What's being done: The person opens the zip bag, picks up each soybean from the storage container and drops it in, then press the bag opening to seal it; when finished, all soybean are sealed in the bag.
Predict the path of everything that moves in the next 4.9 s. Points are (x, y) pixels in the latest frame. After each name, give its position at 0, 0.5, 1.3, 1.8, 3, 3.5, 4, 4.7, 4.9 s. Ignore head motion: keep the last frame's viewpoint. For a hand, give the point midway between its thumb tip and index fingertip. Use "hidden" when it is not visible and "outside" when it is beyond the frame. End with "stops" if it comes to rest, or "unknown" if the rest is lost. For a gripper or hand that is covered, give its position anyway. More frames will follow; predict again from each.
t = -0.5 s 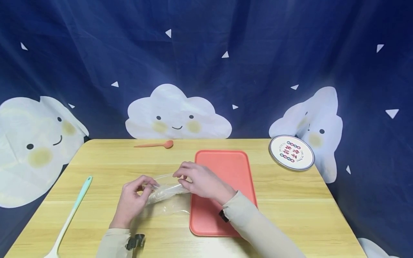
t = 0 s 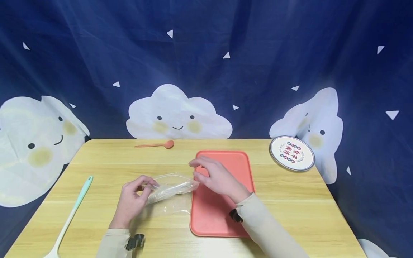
clear plastic zip bag: (171, 194) (171, 194) (172, 185) (173, 188) (180, 197) (180, 199) (178, 201) stops
left hand: (151, 186) (151, 185) (141, 179) (145, 180) (167, 179) (164, 179) (158, 177) (150, 175) (148, 174)
right hand: (190, 170) (190, 184) (196, 172) (203, 171) (172, 181) (174, 181) (183, 179) (198, 176) (204, 176)

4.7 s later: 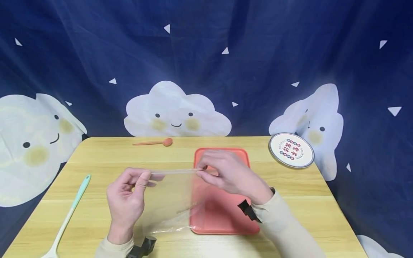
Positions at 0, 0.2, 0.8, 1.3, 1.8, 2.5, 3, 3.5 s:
clear plastic zip bag: (175, 201) (176, 200) (176, 199) (179, 202) (167, 199) (155, 188) (161, 190) (163, 191)
left hand: (148, 174) (146, 173) (142, 174) (143, 176) (126, 174) (132, 153) (141, 155) (144, 158)
right hand: (197, 175) (203, 174) (216, 177) (221, 176) (212, 176) (183, 158) (184, 155) (188, 159)

